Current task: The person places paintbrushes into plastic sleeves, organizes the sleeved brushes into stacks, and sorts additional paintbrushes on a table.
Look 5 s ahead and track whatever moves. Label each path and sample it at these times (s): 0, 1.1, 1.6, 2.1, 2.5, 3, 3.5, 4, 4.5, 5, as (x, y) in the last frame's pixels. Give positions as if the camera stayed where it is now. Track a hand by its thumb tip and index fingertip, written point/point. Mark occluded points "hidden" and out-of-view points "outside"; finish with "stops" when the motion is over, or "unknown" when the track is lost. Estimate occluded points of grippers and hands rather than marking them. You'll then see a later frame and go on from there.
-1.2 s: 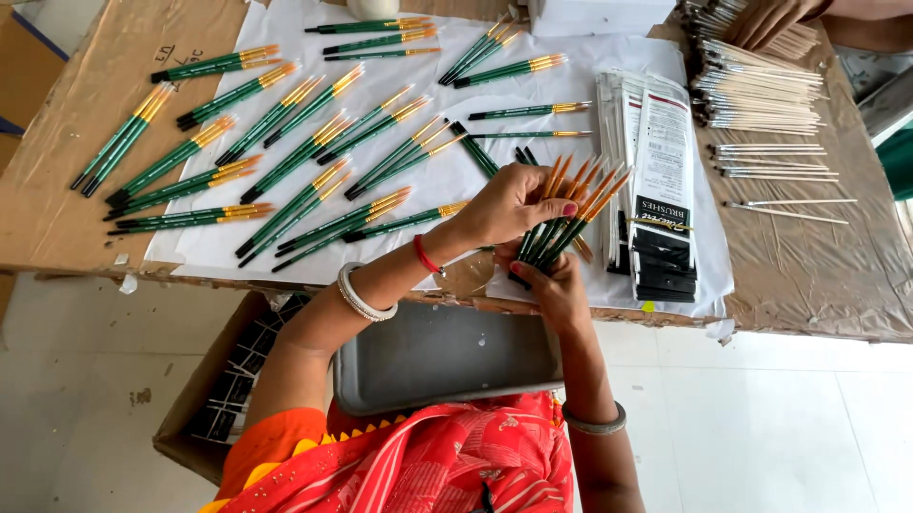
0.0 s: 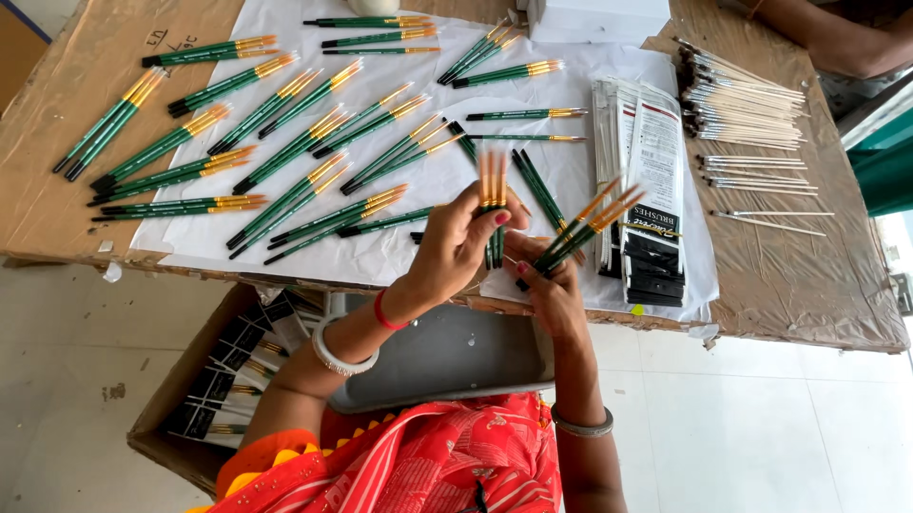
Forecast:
bunch of green paintbrushes: (576, 238) (417, 430) (520, 371) (479, 393) (505, 440) (626, 241) (851, 320) (688, 350) (665, 303) (642, 363)
small bunch of green paintbrushes: (492, 209) (500, 266) (506, 272) (491, 283) stops
printed plastic brush sleeve: (655, 185) (655, 185) (655, 185) (655, 185) (655, 185) (655, 185) (655, 185) (658, 164) (661, 170) (733, 233)
left hand: (512, 217)/(520, 211) (482, 269)/(488, 247) (485, 270)/(493, 240) (485, 392)/(495, 384) (484, 383)/(496, 378) (477, 455)/(469, 436) (535, 365)/(542, 352) (638, 234)/(635, 231) (666, 199)/(671, 198) (785, 276)/(782, 263)
right hand: (517, 263)/(512, 239) (447, 421)/(446, 420) (521, 399)/(498, 409) (493, 418)/(468, 420) outside/(500, 479) (611, 219)/(603, 255) (791, 280)/(760, 315) (675, 322)/(675, 299) (663, 283)/(670, 258) (649, 266)/(647, 232)

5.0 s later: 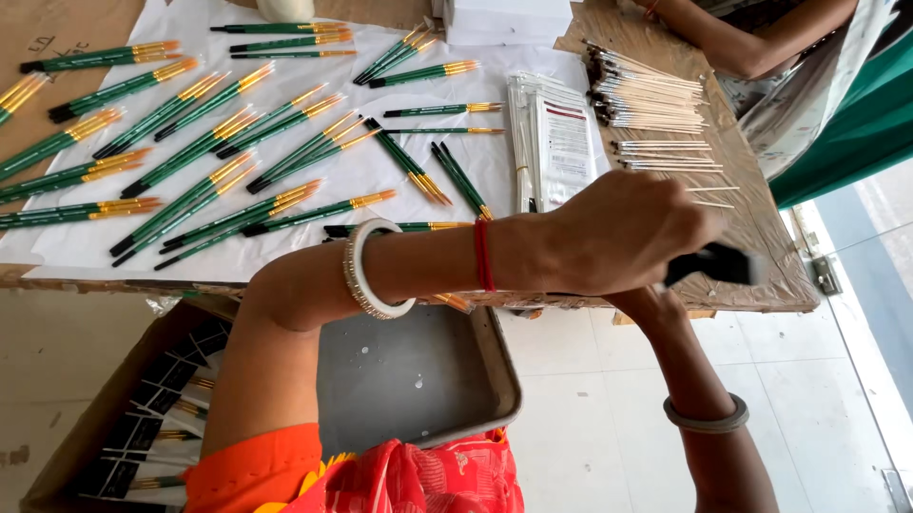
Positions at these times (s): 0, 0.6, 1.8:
bunch of green paintbrushes: (574, 352) (551, 437) (469, 369)
printed plastic brush sleeve: (628, 214) (644, 214) (400, 373)
left hand: (677, 249)/(672, 237) (609, 158)/(646, 128) (401, 378)/(391, 338)
right hand: (572, 260)/(568, 230) (526, 499)/(486, 456) (430, 366)/(426, 359)

